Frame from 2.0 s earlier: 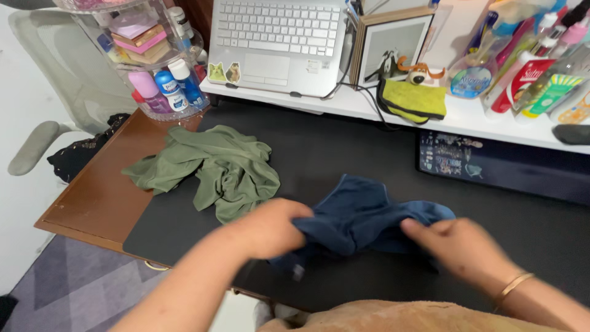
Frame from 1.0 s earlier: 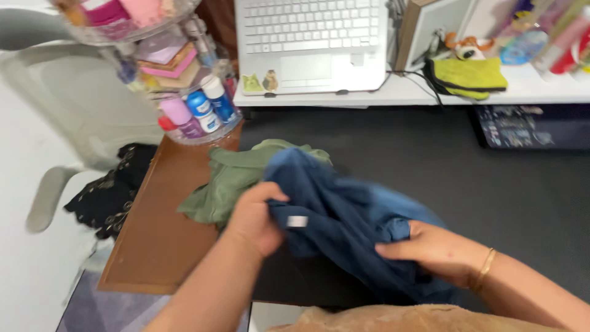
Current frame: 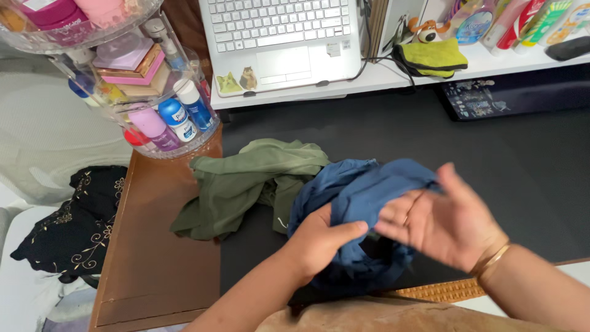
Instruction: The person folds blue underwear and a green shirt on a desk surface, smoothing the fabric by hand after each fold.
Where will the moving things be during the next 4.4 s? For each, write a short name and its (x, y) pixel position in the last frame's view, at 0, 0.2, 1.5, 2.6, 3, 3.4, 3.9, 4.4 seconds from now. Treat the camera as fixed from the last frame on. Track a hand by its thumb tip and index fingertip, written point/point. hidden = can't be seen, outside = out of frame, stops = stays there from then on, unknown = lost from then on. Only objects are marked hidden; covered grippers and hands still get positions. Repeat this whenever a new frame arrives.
blue underwear: (360, 207) (354, 216) (384, 194) (428, 170) (406, 169) (391, 174) (381, 171) (387, 175)
left hand: (363, 227)/(366, 214) (352, 220)/(354, 195) (350, 216)/(348, 205) (307, 143)/(316, 128) (349, 167)/(353, 145) (330, 173)/(333, 154) (325, 168)/(328, 150) (334, 170)/(336, 150)
right hand: (448, 159)/(390, 189) (383, 223)/(363, 217) (437, 158)/(427, 143) (495, 128)/(503, 129) (375, 181)/(378, 186) (395, 176)/(391, 174) (397, 155)/(389, 156) (406, 143)/(394, 152)

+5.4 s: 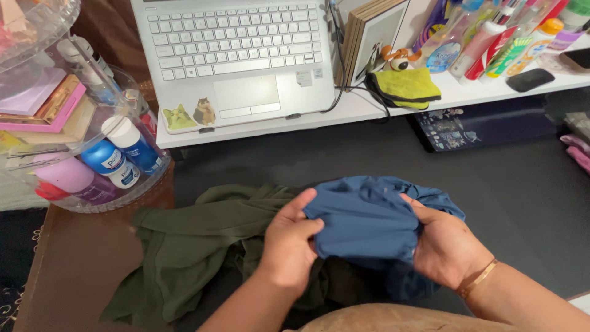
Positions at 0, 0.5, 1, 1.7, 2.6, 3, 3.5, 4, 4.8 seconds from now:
blue underwear: (378, 229) (365, 231) (393, 230) (379, 243) (427, 212) (470, 243) (459, 278) (441, 282) (444, 289)
left hand: (317, 221)/(315, 192) (296, 211)/(292, 178) (356, 236)/(359, 199) (341, 236)/(329, 246) (337, 189)/(317, 198) (466, 258)/(436, 202) (483, 286)/(465, 275) (438, 283)/(435, 275) (444, 282)/(434, 277)
right hand: (409, 198)/(390, 198) (406, 227)/(412, 228) (386, 257)/(370, 243) (412, 240)/(408, 246) (551, 152)/(536, 170) (527, 180)/(506, 189) (507, 244)/(496, 252) (509, 246)/(500, 248) (496, 310)/(477, 286)

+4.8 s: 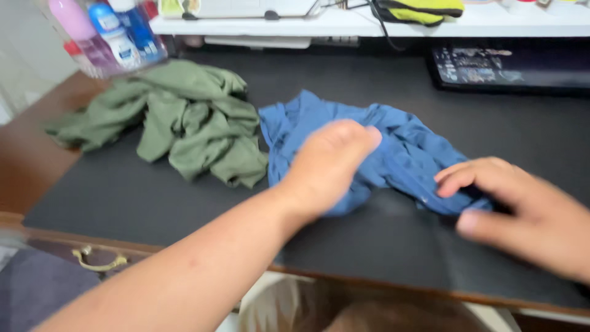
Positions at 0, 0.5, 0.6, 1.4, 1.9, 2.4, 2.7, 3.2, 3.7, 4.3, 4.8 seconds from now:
blue underwear: (373, 152) (355, 136) (356, 124) (370, 123) (340, 119) (336, 120) (311, 83) outside outside outside outside
left hand: (367, 131)/(368, 142) (380, 140)/(377, 154) (381, 144)/(376, 154) (329, 136)/(334, 145) (278, 73)/(293, 85) (256, 50)/(258, 78) outside outside outside outside outside
right hand: (462, 227)/(444, 193) (435, 226)/(426, 180) (438, 216)/(433, 168) (447, 196)/(458, 177) (435, 191)/(449, 155) (452, 201)/(462, 165) (463, 131)/(476, 134) outside (372, 45)/(386, 61) outside outside

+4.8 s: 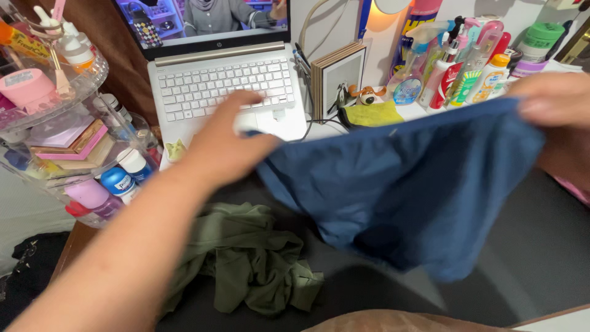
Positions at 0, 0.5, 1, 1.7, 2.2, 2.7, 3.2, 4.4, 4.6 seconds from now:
blue underwear: (401, 189) (382, 193) (361, 160) (367, 148) (408, 182) (382, 224) (377, 236) (379, 271) (376, 271)
left hand: (274, 141)/(259, 99) (313, 136)/(283, 139) (245, 118)/(221, 104) (223, 104)/(219, 100) (299, 237)/(328, 220) (360, 315)/(355, 285) (389, 316)/(387, 292) outside/(392, 301) outside/(391, 298)
right hand: (503, 118)/(481, 125) (462, 155)/(468, 163) (506, 109)/(513, 124) (514, 107)/(519, 104) (509, 187)/(508, 169) (396, 297)/(389, 267) (404, 297)/(408, 280) (398, 324)/(398, 288) (399, 323)/(399, 289)

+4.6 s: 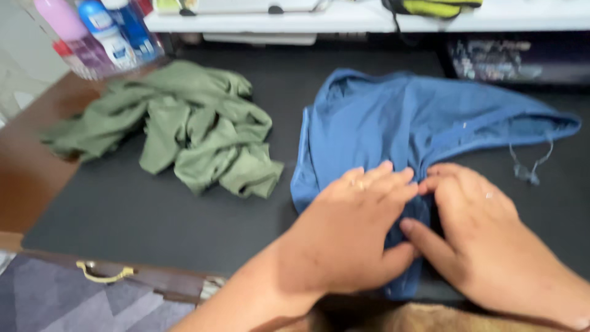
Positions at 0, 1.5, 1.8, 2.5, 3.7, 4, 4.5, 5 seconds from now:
blue underwear: (401, 143) (452, 180) (464, 194) (433, 137) (437, 114) (452, 116) (446, 134) (451, 132)
left hand: (411, 248)/(414, 182) (445, 149)/(502, 135) (394, 149)/(405, 139) (342, 59)/(327, 53) (436, 171)/(393, 146) (455, 90)/(478, 103) (447, 135)/(460, 120) (454, 180)/(478, 136)
right hand: (414, 230)/(432, 186) (448, 241)/(426, 219) (555, 223)/(517, 203) (572, 114)/(575, 103) (481, 204)/(478, 184) (468, 165)/(458, 130) (476, 164)/(453, 133) (527, 193)/(512, 169)

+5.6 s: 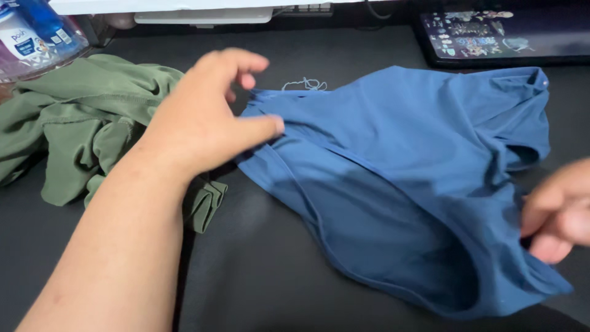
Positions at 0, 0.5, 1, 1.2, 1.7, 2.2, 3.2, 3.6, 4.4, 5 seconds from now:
blue underwear: (415, 175) (399, 172) (397, 176) (394, 169) (379, 136) (386, 120) (381, 162) (382, 170) (370, 167) (370, 170)
left hand: (282, 123)/(262, 72) (248, 118)/(271, 99) (272, 117)/(266, 107) (262, 70)/(264, 70) (192, 29)/(202, 44) (207, 13)/(214, 19) (367, 325)/(372, 321) (329, 127)/(326, 79) (405, 281)/(403, 160) (211, 185)/(192, 111)
right hand: (557, 219)/(529, 214) (436, 140)/(431, 85) (462, 115)/(462, 82) (488, 111)/(497, 100) (549, 41)/(543, 47) (546, 2)/(526, 12) (527, 137)/(495, 131) (488, 194)/(474, 171) (497, 182)/(489, 135) (498, 227)/(492, 116)

